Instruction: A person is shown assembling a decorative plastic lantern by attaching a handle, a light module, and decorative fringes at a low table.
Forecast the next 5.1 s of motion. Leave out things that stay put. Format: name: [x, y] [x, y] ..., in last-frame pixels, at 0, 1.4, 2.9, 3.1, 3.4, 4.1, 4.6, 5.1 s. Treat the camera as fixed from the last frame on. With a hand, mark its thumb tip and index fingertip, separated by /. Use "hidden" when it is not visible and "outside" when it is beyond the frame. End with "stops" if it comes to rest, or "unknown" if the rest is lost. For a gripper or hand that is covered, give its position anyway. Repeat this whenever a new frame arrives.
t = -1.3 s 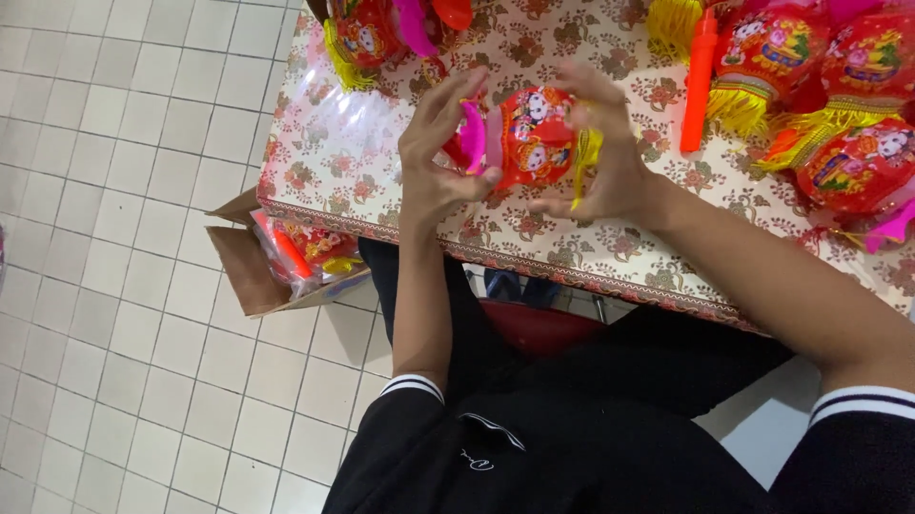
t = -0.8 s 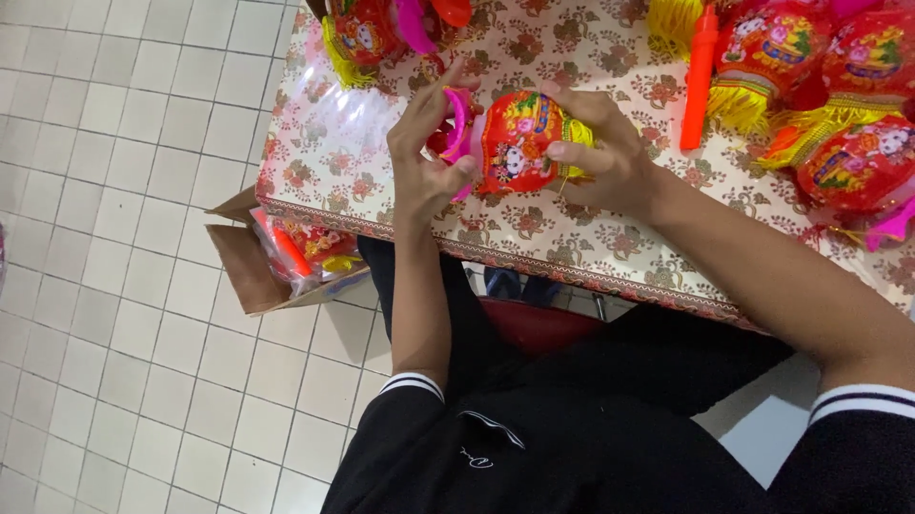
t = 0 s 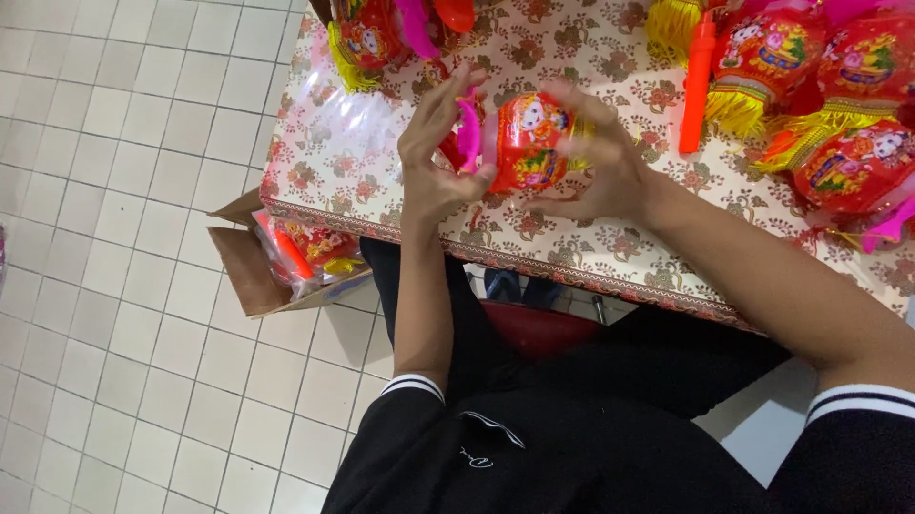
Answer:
red lantern body with yellow fringe: [532, 143] [533, 141] [601, 60] [603, 54] [594, 108] [542, 117] [688, 49] outside
pink hexagonal lantern cap: [469, 134] [448, 137] hidden outside outside [519, 8] [510, 76] [489, 45]
orange stick handle: hidden [485, 192] hidden [504, 133] [502, 137] [508, 157] stops
red egg-shaped light module: [450, 148] [425, 150] hidden hidden hidden hidden hidden hidden
left hand: [492, 156]/[463, 73] [457, 137]/[465, 96] unknown
right hand: [521, 207]/[545, 140] [522, 166]/[529, 182] [605, 75]/[629, 14] [605, 70]/[634, 7] [635, 116]/[630, 23] [568, 106]/[529, 63] outside outside

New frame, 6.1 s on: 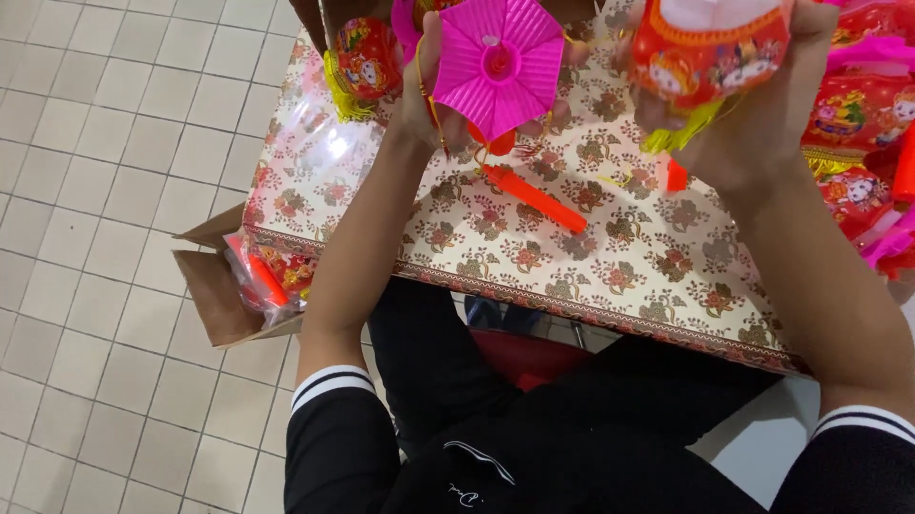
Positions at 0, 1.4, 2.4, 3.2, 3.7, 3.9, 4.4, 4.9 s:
red lantern body with yellow fringe: [711, 50] [652, 68] [626, 72] [626, 71] [640, 82] [654, 94] [635, 83] [650, 89]
pink hexagonal lantern cap: [497, 63] [541, 64] [549, 74] [544, 72] [552, 82] [560, 95] [553, 86] [564, 96]
red egg-shaped light module: [495, 138] [507, 112] hidden hidden [517, 116] [524, 123] [514, 97] [530, 132]
left hand: [424, 27]/[546, 16] [541, 91]/[563, 41] [559, 117]/[570, 31] [565, 114]/[569, 29] [563, 156]/[571, 29] [560, 173]/[583, 86] [564, 137]/[580, 42] [583, 174]/[581, 59]
right hand: outside [638, 125]/[677, 8] [628, 126]/[639, 12] [616, 125]/[638, 28] [643, 146]/[666, 17] [654, 162]/[669, 21] [628, 132]/[641, 56] [653, 157]/[674, 32]

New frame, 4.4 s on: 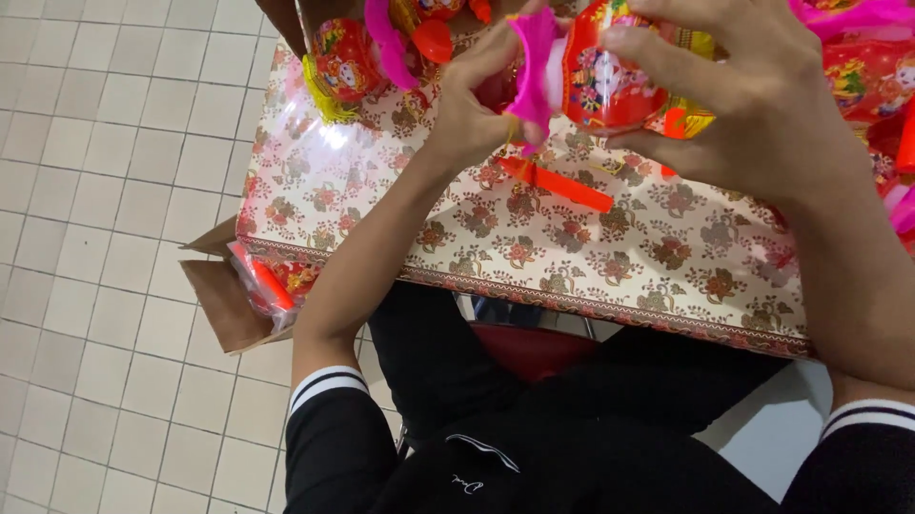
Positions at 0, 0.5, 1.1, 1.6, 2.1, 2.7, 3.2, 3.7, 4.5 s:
red lantern body with yellow fringe: [618, 69] [634, 74] [625, 73] [612, 84] [635, 70] [650, 87] [632, 72] [644, 93] [640, 122]
pink hexagonal lantern cap: [533, 77] [546, 86] [541, 80] [528, 76] [552, 79] [567, 97] [541, 71] [562, 99] [565, 132]
red egg-shaped light module: [493, 91] [513, 126] [509, 118] [497, 104] [515, 126] [535, 140] [506, 114] [532, 146] [537, 170]
left hand: [548, 130]/[559, 28] [572, 166]/[559, 47] [565, 157]/[561, 53] [542, 137]/[543, 10] [582, 158]/[563, 35] [581, 128]/[589, 63] [574, 135]/[556, 21] [593, 153]/[587, 70] [587, 149]/[600, 124]
right hand: [615, 120]/[621, 40] [641, 145]/[656, 11] [631, 130]/[644, 5] [621, 150]/[637, 14] [706, 41]/outside [675, 66]/[655, 68] [619, 152]/[638, 4] [670, 62]/[638, 62] [658, 61]/[700, 112]

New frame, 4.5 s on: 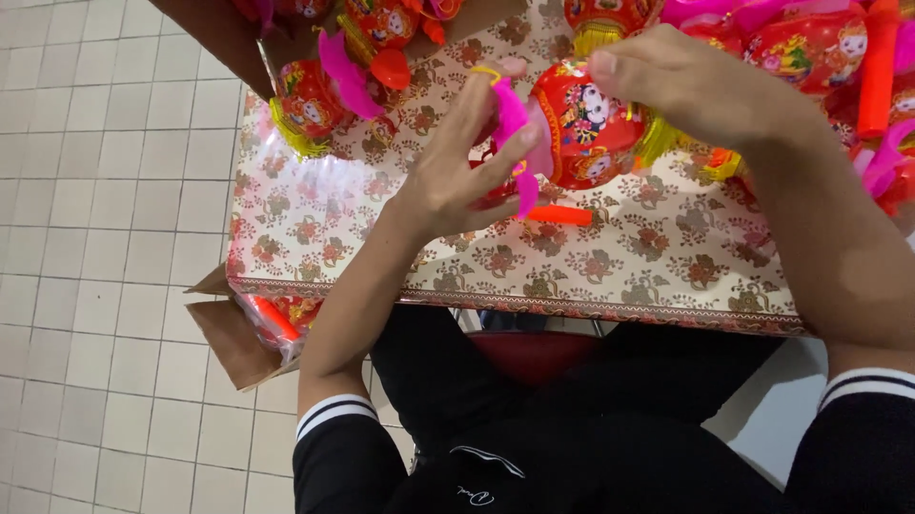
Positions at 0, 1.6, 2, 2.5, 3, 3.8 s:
red lantern body with yellow fringe: [586, 124] [613, 42] [605, 46] [614, 42] [615, 41] [588, 56]
pink hexagonal lantern cap: [515, 143] [515, 48] [513, 51] [521, 55] [520, 58] [496, 70]
orange stick handle: [552, 214] [476, 157] [430, 217] stops
red egg-shaped light module: [493, 183] [456, 92] [441, 94] [448, 109] [442, 110] [445, 122]
left hand: [544, 155]/[537, 134] [474, 91]/[445, 43] [473, 92]/[439, 51] [475, 160]/[469, 59] [464, 118]/[466, 80] [472, 130]/[462, 122]
right hand: [590, 65]/[643, 107] [619, 48]/outside [614, 40]/outside [615, 37]/outside [614, 46]/outside [587, 86]/[601, 3]

